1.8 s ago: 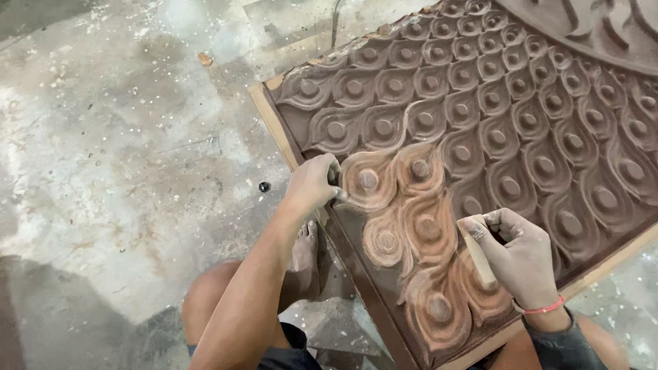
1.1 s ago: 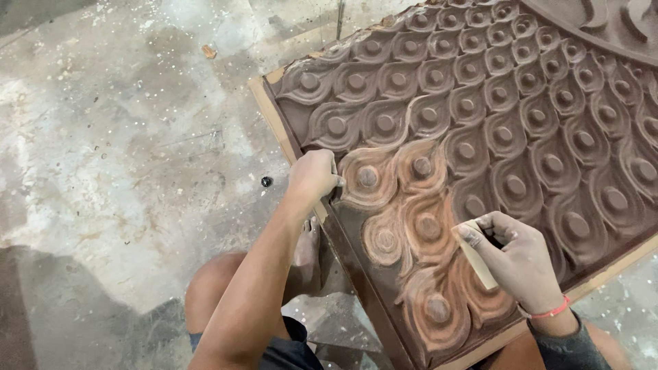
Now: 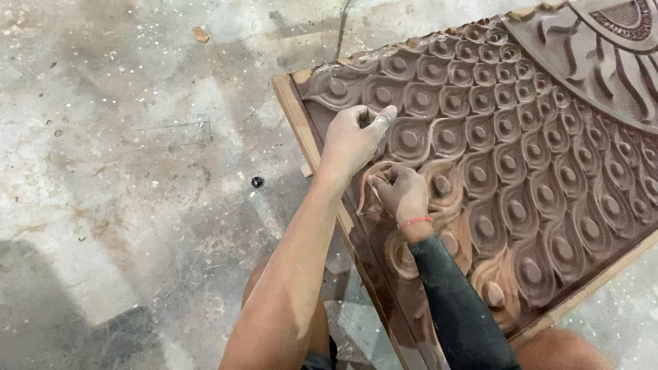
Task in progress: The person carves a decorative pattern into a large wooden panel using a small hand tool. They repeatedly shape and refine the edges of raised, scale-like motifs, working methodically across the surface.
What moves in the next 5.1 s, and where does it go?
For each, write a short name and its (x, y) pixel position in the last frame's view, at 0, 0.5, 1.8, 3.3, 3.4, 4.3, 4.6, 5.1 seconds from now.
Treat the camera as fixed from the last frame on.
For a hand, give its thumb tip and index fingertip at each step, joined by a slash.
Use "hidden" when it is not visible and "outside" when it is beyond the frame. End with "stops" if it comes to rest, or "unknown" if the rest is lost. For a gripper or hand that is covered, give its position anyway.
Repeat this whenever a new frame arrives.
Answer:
folded beige sandpaper strip: (379, 185) (383, 203) (551, 292) (471, 279) (482, 274) (476, 279) (475, 275) (486, 269)
left hand: (394, 108)/(379, 133) (392, 110)/(376, 135) (426, 119)/(417, 139) (466, 134)/(456, 152) (471, 138)/(459, 155) (489, 151)/(464, 169) (491, 153)/(462, 170) (494, 165)/(463, 178)
right hand: (369, 178)/(382, 177) (373, 191)/(383, 190) (554, 266)/(549, 267) (483, 286)/(474, 277) (484, 278)/(477, 269) (484, 287)/(477, 280) (488, 284)/(476, 270) (497, 275)/(486, 265)

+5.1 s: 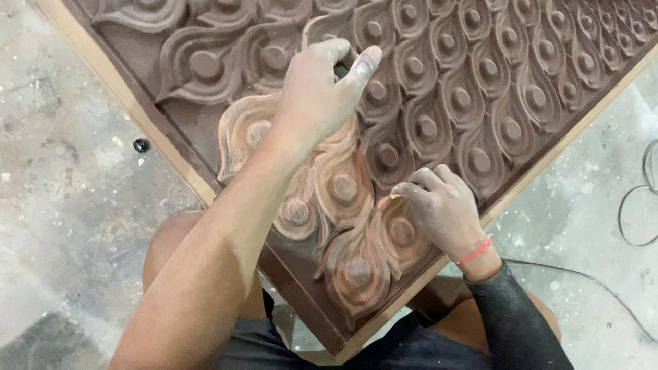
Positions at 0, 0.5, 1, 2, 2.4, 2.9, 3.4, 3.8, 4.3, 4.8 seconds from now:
folded beige sandpaper strip: (397, 195) (388, 193) (381, 195) (388, 192) (388, 194) (386, 202) (384, 195) (383, 197) (389, 202) (407, 196)
left hand: (376, 57)/(346, 85) (387, 57)/(362, 85) (393, 68)/(362, 91) (395, 82)/(371, 94) (394, 82)/(370, 95) (392, 85)/(371, 96) (396, 95)/(373, 100) (399, 97)/(379, 99) stops
right hand: (410, 200)/(395, 191) (395, 193)/(393, 195) (396, 192)/(393, 192) (379, 190)/(389, 191) (380, 189)/(388, 191) (379, 195)/(378, 187) (375, 196)/(376, 189) (376, 196)/(377, 191) (380, 196)/(379, 193) (401, 194)/(402, 187)

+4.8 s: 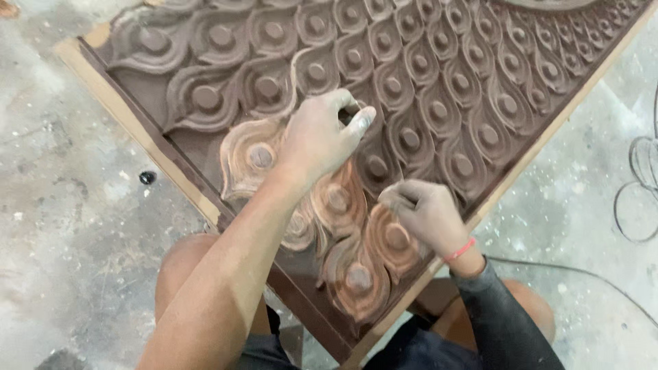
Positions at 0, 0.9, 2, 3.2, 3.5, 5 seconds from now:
folded beige sandpaper strip: (392, 199) (372, 209) (375, 198) (377, 195) (379, 209) (376, 134)
left hand: (372, 114)/(354, 117) (368, 123)/(348, 125) (381, 124)/(362, 124) (381, 132)/(358, 133) (380, 129)/(359, 132) (350, 93)/(334, 96)
right hand: (386, 198)/(387, 192) (382, 215)/(373, 211) (374, 196)/(378, 196) (371, 195)/(378, 193) (365, 209)/(372, 206) (366, 138)/(381, 132)

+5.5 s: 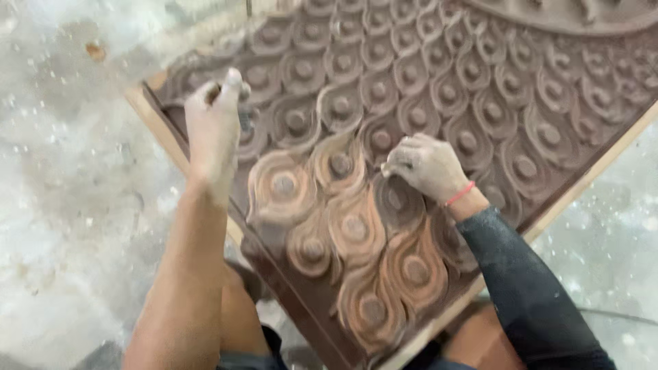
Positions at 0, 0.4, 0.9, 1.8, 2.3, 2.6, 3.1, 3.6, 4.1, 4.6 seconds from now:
folded beige sandpaper strip: (388, 170) (376, 180) (381, 166) (407, 221) (388, 185) (399, 214) (394, 205) (395, 202) (395, 199) (386, 183)
left hand: (233, 73)/(246, 94) (248, 69)/(263, 89) (284, 73)/(296, 97) (315, 95)/(312, 123) (316, 101)/(312, 124) (322, 101)/(315, 124) (324, 111)/(311, 118) (345, 101)/(332, 101) (343, 118)/(327, 128) (354, 117)/(342, 130)
right hand: (383, 169)/(388, 171) (382, 179)/(385, 174) (382, 170)/(388, 167) (385, 197)/(403, 202) (376, 184)/(397, 189) (380, 192)/(398, 193) (381, 199)/(393, 194) (358, 183)/(369, 183) (386, 199)/(401, 202) (375, 181)/(388, 183)

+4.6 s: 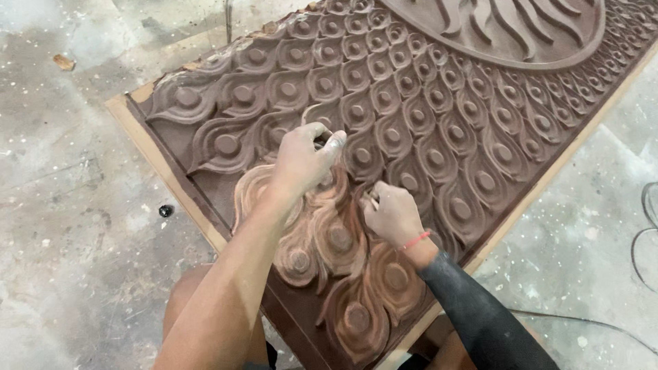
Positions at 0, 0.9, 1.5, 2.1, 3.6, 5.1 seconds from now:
folded beige sandpaper strip: (370, 198) (392, 178) (382, 221) (380, 219) (383, 231) (373, 216)
left hand: (343, 136)/(330, 149) (357, 151)/(341, 157) (359, 155)/(344, 158) (353, 146)/(338, 150) (363, 159)/(346, 156) (363, 169)/(348, 165)
right hand: (360, 197)/(372, 199) (378, 181)/(392, 184) (365, 221)/(380, 222) (372, 221)/(386, 222) (367, 232)/(380, 232) (361, 185)/(380, 191)

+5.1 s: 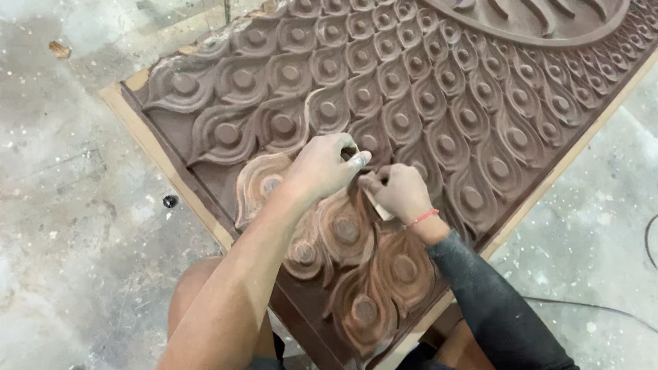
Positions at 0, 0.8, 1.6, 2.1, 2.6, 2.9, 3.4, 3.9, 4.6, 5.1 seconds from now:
folded beige sandpaper strip: (378, 205) (378, 177) (376, 183) (422, 196) (409, 188) (409, 193) (407, 187) (420, 228) (408, 223) (396, 216)
left hand: (368, 157)/(352, 153) (371, 165)/(353, 162) (374, 170)/(355, 169) (374, 172)/(354, 171) (375, 173)/(356, 171) (374, 172)/(354, 170) (376, 170)/(358, 169) (375, 167)/(357, 165) (379, 174)/(361, 171) (380, 176)/(361, 174)
right hand: (366, 173)/(385, 179) (367, 184)/(383, 181) (365, 193)/(377, 187) (403, 204)/(414, 201) (398, 186)/(409, 187) (400, 185)/(410, 187) (399, 186)/(410, 189) (401, 203)/(411, 204) (394, 212)/(406, 210) (397, 212)/(401, 212)

